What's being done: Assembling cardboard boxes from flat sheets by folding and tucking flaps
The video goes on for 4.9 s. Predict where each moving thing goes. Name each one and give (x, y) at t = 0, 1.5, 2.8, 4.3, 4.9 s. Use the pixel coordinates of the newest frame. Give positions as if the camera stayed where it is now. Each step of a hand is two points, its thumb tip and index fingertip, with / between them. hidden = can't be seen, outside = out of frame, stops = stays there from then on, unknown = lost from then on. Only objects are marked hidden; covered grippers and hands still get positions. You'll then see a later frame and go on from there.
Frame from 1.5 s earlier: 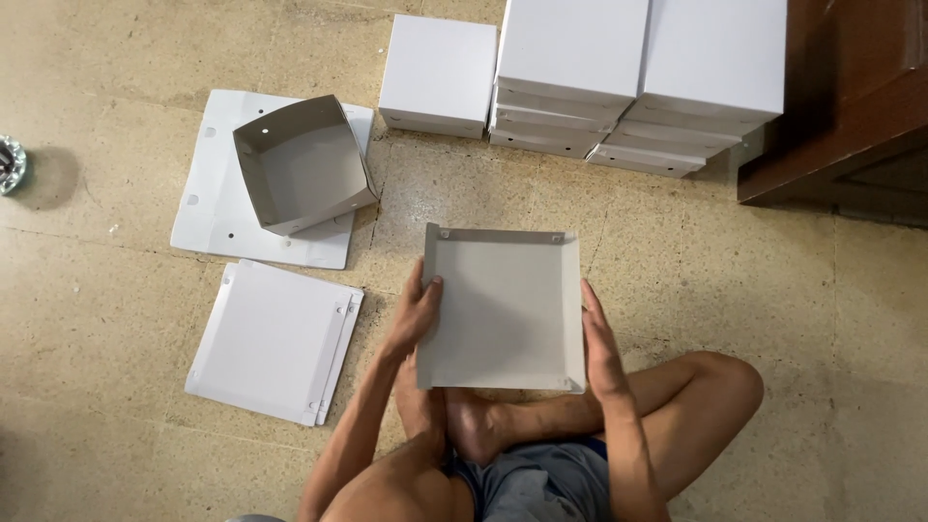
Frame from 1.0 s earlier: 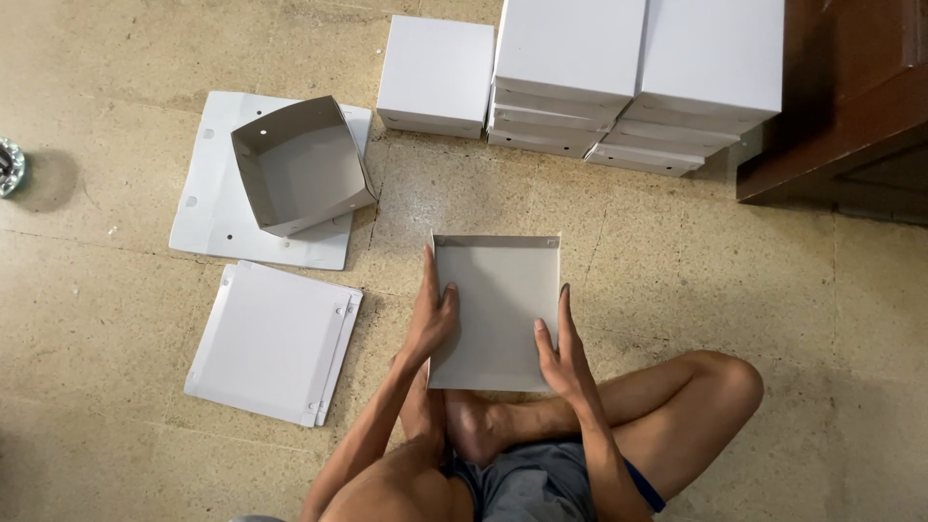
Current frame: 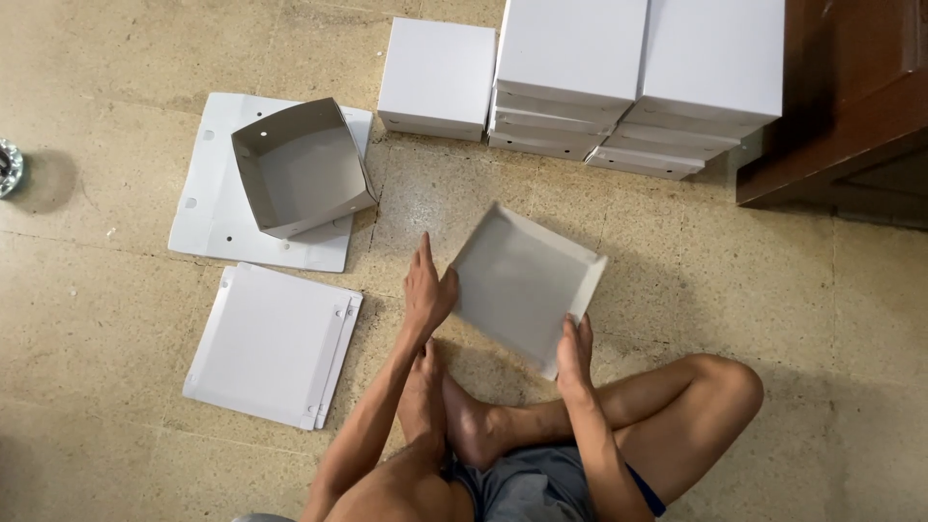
shallow cardboard box lid: (523, 287) (506, 256) (491, 253) (484, 243) (481, 246)
left hand: (449, 269)/(426, 235) (493, 325)/(492, 312) (515, 319)/(509, 326) (506, 311)/(508, 311) (499, 313)/(501, 313)
right hand: (567, 314)/(577, 301) (548, 304)/(545, 314) (517, 318)/(520, 330) (516, 311)/(513, 319) (510, 312)/(510, 320)

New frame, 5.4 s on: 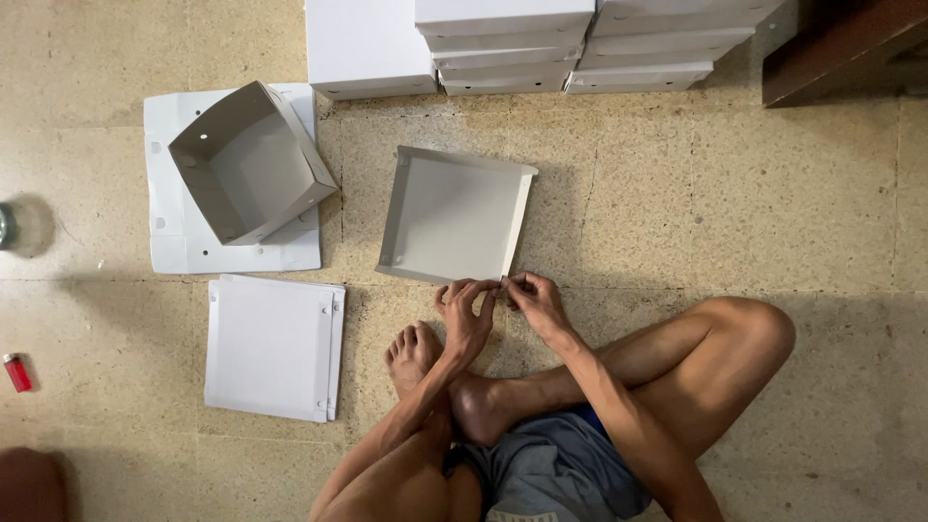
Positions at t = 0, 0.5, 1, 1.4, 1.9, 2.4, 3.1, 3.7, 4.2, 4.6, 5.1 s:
shallow cardboard box lid: (457, 216) (456, 221) (436, 243) (443, 242) (456, 243) (447, 253) (445, 261) (444, 264) (447, 264) (439, 257) (432, 261)
left hand: (494, 289)/(496, 286) (496, 290)/(503, 283) (493, 306)/(501, 289) (487, 290)/(478, 271) (511, 190)/(529, 172) (503, 180)/(511, 189) (496, 198)/(501, 191) (499, 209)/(501, 204) (502, 211)/(503, 203) (499, 213)/(497, 199) (494, 216)/(494, 218)
right hand: (501, 282)/(502, 289) (509, 291)/(502, 298) (504, 285)/(510, 297) (501, 293)/(514, 311) (514, 299)/(523, 315) (513, 301)/(524, 316) (511, 304)/(524, 317) (509, 310)/(519, 324) (509, 314)/(521, 326) (513, 259)/(519, 271) (504, 211)/(498, 217)

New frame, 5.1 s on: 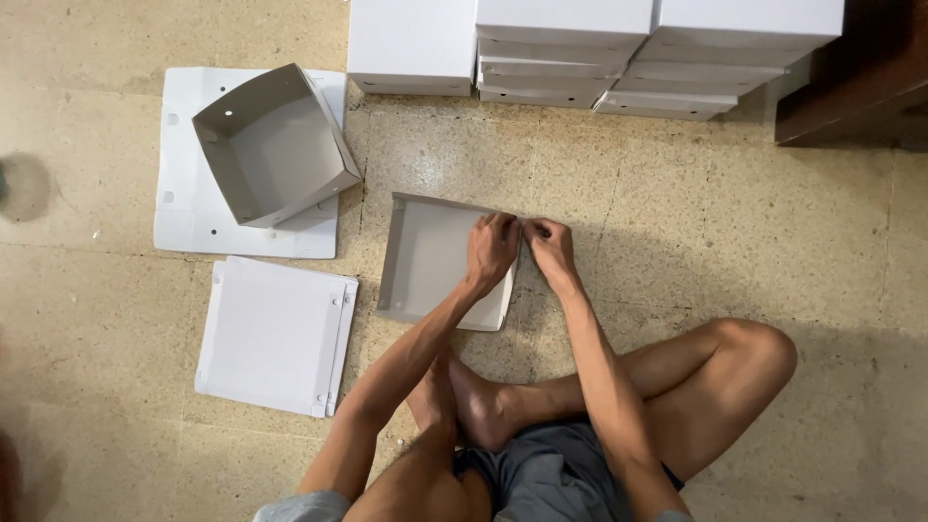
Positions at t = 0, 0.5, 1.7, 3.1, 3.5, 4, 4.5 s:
shallow cardboard box lid: (450, 262) (448, 264) (445, 263) (478, 235) (493, 222) stops
left hand: (515, 223)/(515, 225) (509, 225)/(514, 226) (513, 227)/(514, 225) (547, 283)/(542, 283) (485, 287)/(471, 265) (438, 283)/(441, 281) (442, 284)/(445, 285)
right hand: (526, 220)/(518, 224) (524, 222)/(514, 229) (522, 227)/(514, 228) (557, 292)/(548, 261) (543, 293)/(542, 281) stops

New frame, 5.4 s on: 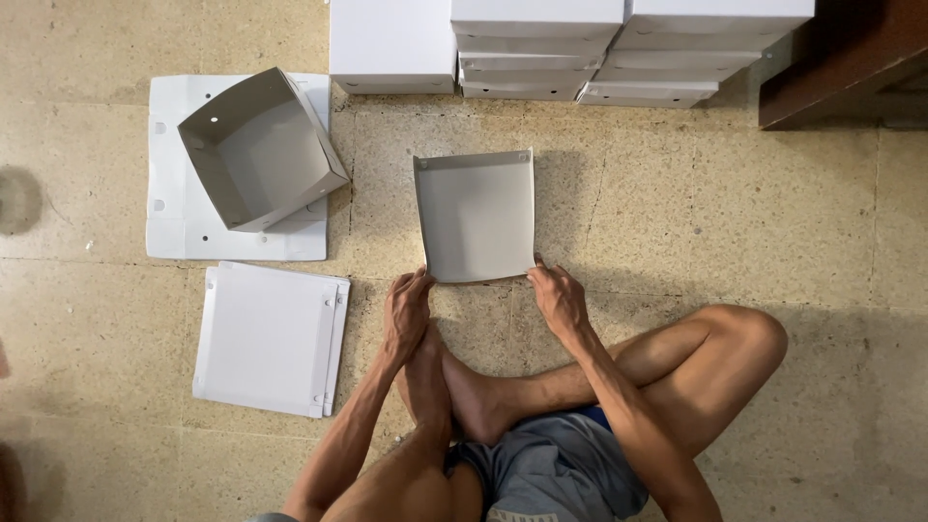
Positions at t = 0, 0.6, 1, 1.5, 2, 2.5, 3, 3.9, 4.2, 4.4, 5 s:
shallow cardboard box lid: (476, 218) (475, 217) (474, 216) (474, 216) (473, 220) (463, 223) (457, 224) stops
left hand: (432, 281)/(436, 282) (434, 279)/(438, 281) (433, 279)/(437, 282) (431, 279)/(436, 278) (415, 272)/(389, 250) (458, 270)/(447, 243) (513, 293)/(506, 285) (504, 287)/(502, 293) stops
right hand: (530, 277)/(530, 276) (529, 279)/(529, 277) (528, 277)/(529, 277) (528, 277)/(528, 276) (474, 336)/(463, 307) (545, 257)/(547, 250) (512, 272)/(518, 265) (510, 272)/(511, 268) stops

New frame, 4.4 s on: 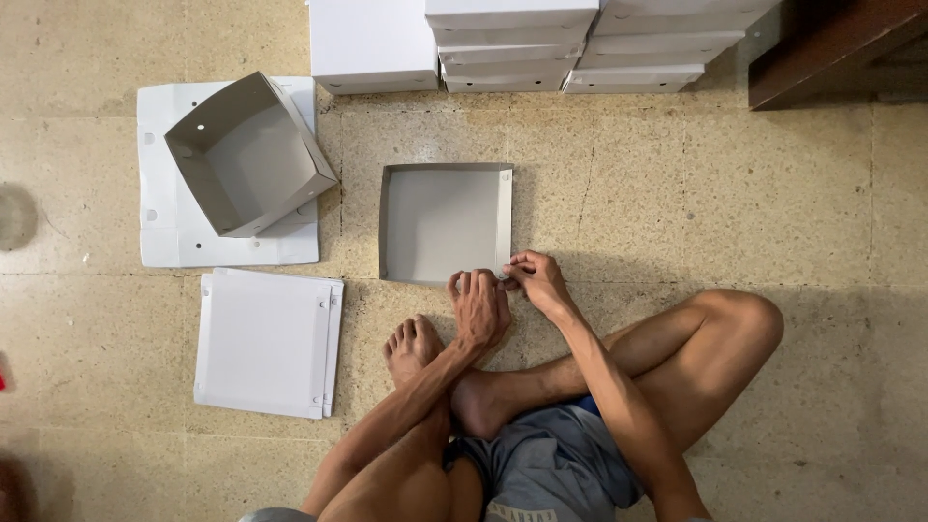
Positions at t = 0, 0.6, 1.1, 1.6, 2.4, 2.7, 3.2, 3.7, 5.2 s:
shallow cardboard box lid: (445, 223) (446, 224) (444, 227) (450, 246) (449, 257) (449, 259) (449, 262) (448, 267) (438, 251)
left hand: (496, 281)/(496, 289) (495, 281)/(494, 289) (497, 290)/(494, 293) (494, 302)/(486, 308) (519, 217)/(521, 206) (519, 207)/(516, 205) (514, 220)/(512, 216) (504, 223)/(504, 209) (452, 341)/(445, 325)
right hand: (503, 268)/(506, 266) (505, 271)/(506, 268) (503, 271)/(507, 269) (500, 298)/(506, 300) (508, 240)/(514, 218) (506, 239)/(509, 232) (506, 243)/(515, 228) (514, 313)/(520, 316) (457, 323)/(484, 312)

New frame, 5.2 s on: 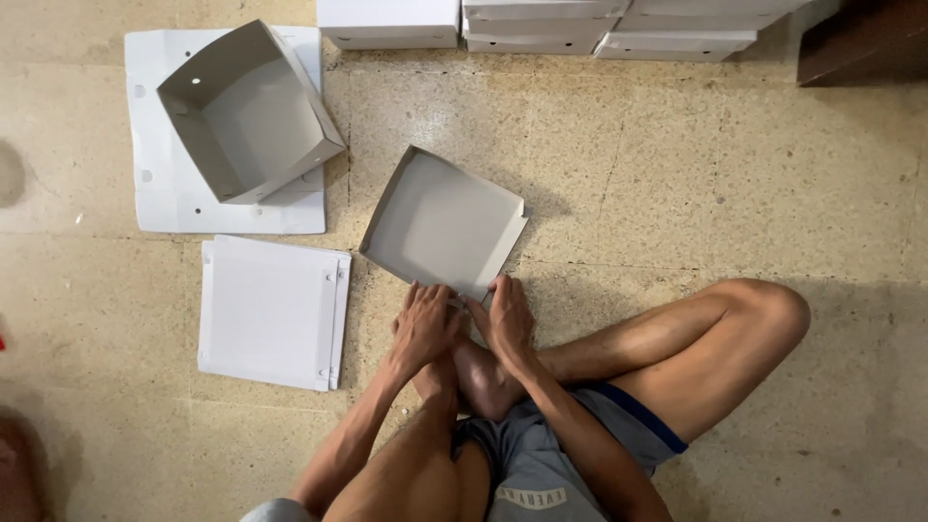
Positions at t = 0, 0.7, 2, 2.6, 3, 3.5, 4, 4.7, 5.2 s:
shallow cardboard box lid: (444, 225) (425, 229) (438, 209) (453, 210) stops
left hand: (458, 319)/(450, 303) (481, 286)/(466, 290) (492, 275)/(492, 270) (505, 268)/(506, 266) (507, 269)/(509, 267) (504, 273)/(507, 264) (496, 278)/(500, 268) (483, 270)/(491, 265) (495, 288)/(497, 260)
right hand: (463, 300)/(491, 290) (488, 277)/(485, 291) (497, 265)/(498, 272) (514, 264)/(510, 271) (520, 262)/(512, 273) (513, 269)/(511, 275) (506, 269)/(516, 282) stops

